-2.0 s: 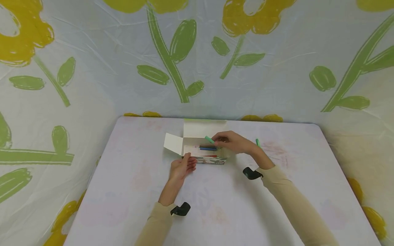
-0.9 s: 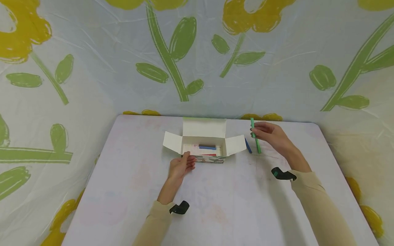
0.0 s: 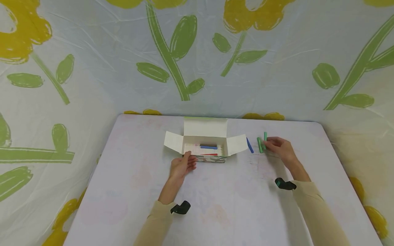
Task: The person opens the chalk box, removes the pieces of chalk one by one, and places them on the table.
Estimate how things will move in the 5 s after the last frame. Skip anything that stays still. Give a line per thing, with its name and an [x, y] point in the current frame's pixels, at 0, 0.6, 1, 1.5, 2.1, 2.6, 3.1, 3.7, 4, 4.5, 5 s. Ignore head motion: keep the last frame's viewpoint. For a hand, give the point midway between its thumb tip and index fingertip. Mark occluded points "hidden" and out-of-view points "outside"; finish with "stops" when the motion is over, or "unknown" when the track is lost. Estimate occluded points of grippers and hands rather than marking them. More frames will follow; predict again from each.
right hand: [272, 140] [273, 142] [270, 133] [259, 126] [233, 132] [218, 141] [213, 148] [214, 149] [216, 149] [213, 148] [212, 148]

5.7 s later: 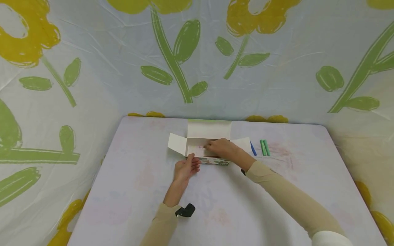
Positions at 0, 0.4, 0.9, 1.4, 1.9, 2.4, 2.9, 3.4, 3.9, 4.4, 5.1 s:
blue chalk stick: [211, 148] [215, 149] [227, 139] [237, 136] [255, 133] [268, 140] [261, 148] [257, 150] stops
right hand: [217, 149] [219, 150] [229, 141] [244, 130] [264, 127] [276, 134] [268, 143] [262, 144] [264, 136] [256, 128] [225, 139]

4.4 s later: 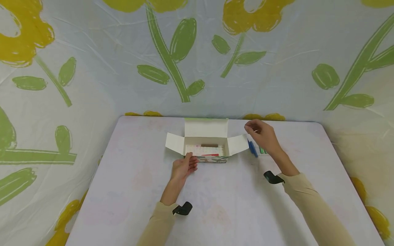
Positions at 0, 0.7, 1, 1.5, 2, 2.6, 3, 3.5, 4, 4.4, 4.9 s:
red chalk stick: [211, 154] [211, 154] [211, 154] hidden hidden hidden [208, 152] [217, 144] [232, 138] [244, 136] [258, 143]
right hand: [253, 127] [222, 138] [214, 146] [210, 153] [211, 155] [211, 156] [211, 151] [219, 140] [236, 132] [251, 130] [265, 136]

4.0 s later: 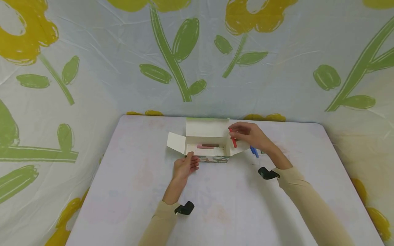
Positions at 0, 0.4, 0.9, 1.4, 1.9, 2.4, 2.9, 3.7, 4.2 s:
red chalk stick: [233, 138] [246, 136] [260, 143] [263, 155] [263, 163] stops
right hand: [237, 132] [252, 130] [266, 136] [271, 149] [269, 157] [271, 152] [270, 140] [250, 131] [229, 135]

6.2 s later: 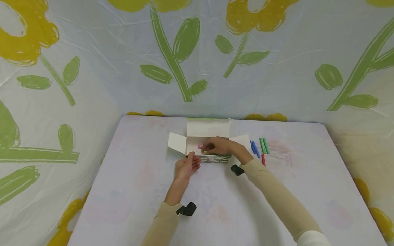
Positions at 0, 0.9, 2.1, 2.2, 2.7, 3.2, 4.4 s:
yellow chalk stick: [207, 152] [228, 141] [262, 144] [265, 147] [270, 160] stops
right hand: [210, 152] [233, 134] [269, 137] [272, 140] [277, 153] [273, 155] [261, 132]

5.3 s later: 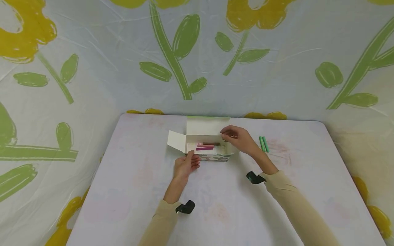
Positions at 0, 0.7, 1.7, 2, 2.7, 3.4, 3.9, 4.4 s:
blue chalk stick: hidden hidden hidden [206, 145] [225, 141] [250, 135] [259, 143] [259, 155]
right hand: [228, 136] [213, 152] [211, 154] [211, 148] [228, 135] [257, 128] [266, 136] [266, 148]

